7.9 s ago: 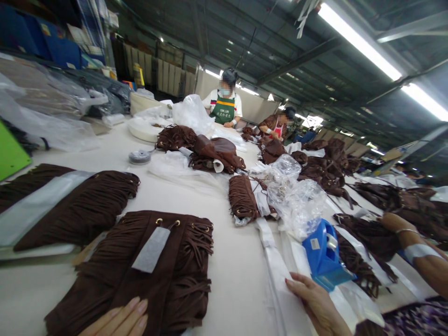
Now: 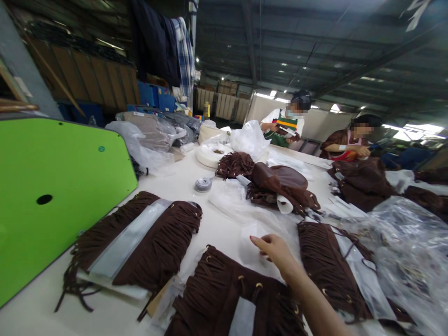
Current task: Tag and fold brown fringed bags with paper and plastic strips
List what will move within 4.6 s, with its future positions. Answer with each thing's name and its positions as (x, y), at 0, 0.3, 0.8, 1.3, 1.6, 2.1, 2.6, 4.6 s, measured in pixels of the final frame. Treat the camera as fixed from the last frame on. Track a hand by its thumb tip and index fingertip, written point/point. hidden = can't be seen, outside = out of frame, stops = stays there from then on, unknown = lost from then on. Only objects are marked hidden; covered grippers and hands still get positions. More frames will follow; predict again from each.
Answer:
brown fringed bag: (234, 306) (234, 306) (234, 306) (234, 306) (234, 306) (234, 306) (234, 306) (239, 331)
translucent white wrapping strip: (252, 245) (251, 229) (277, 241) (280, 268) (273, 252) (260, 237) hidden outside
right hand: (253, 237)/(259, 243) (247, 218)/(251, 224) (275, 237)/(272, 237) (279, 260)/(274, 257) (282, 232)/(277, 232) (263, 201)/(261, 202) unknown

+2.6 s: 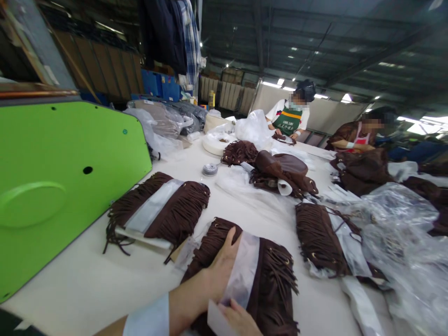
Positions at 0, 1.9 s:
left hand: (245, 261)/(259, 250) (218, 289)/(237, 274)

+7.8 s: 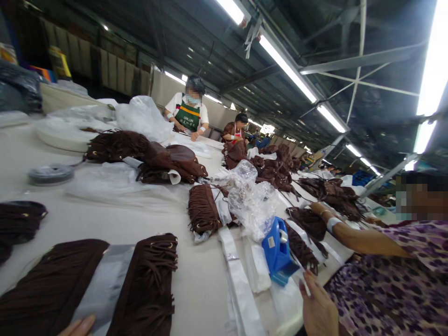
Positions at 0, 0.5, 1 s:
piece of clear tape: (303, 278) (288, 287) hidden
right hand: (304, 272)/(301, 275) (283, 289)/(285, 291) outside

